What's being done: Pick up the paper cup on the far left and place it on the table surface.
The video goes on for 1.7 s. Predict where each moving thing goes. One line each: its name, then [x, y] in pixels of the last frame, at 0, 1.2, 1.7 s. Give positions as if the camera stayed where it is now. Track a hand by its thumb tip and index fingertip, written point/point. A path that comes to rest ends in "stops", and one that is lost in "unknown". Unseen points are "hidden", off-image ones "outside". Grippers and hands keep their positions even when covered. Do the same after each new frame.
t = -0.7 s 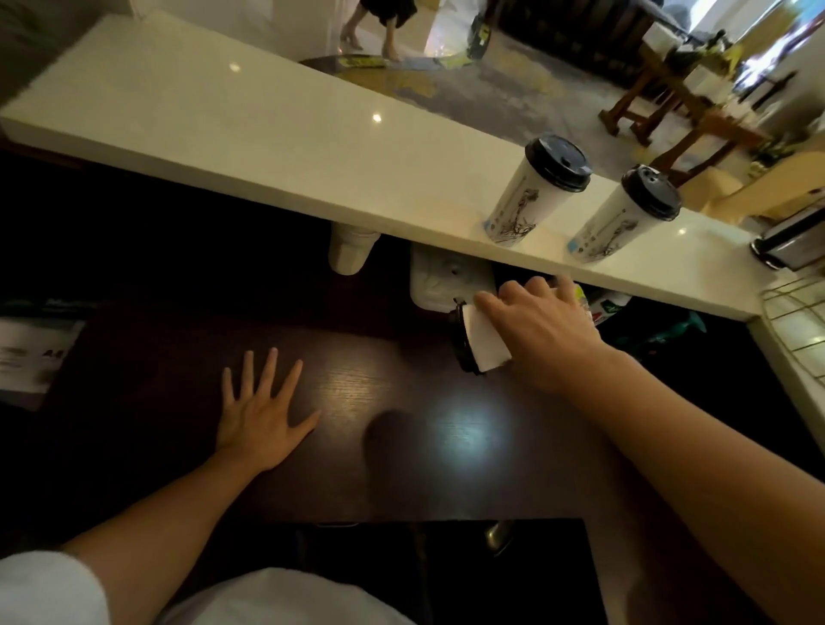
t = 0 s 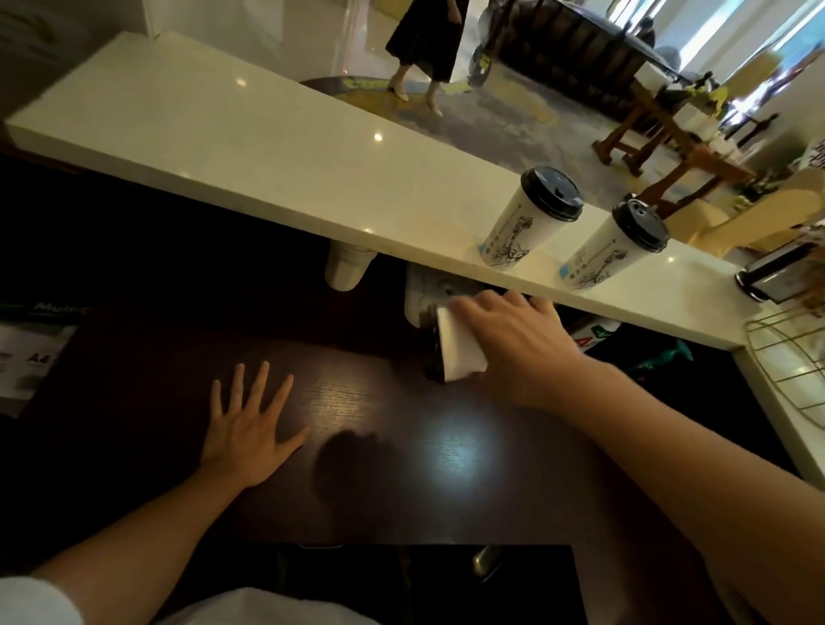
white paper cup with black lid: [469, 343] [425, 182] [405, 173]
left hand: [308, 426]/[283, 378] [409, 235]/[407, 178] [385, 213]/[385, 166]
right hand: [468, 375]/[446, 302] [412, 219]/[436, 173] [401, 242]/[400, 189]

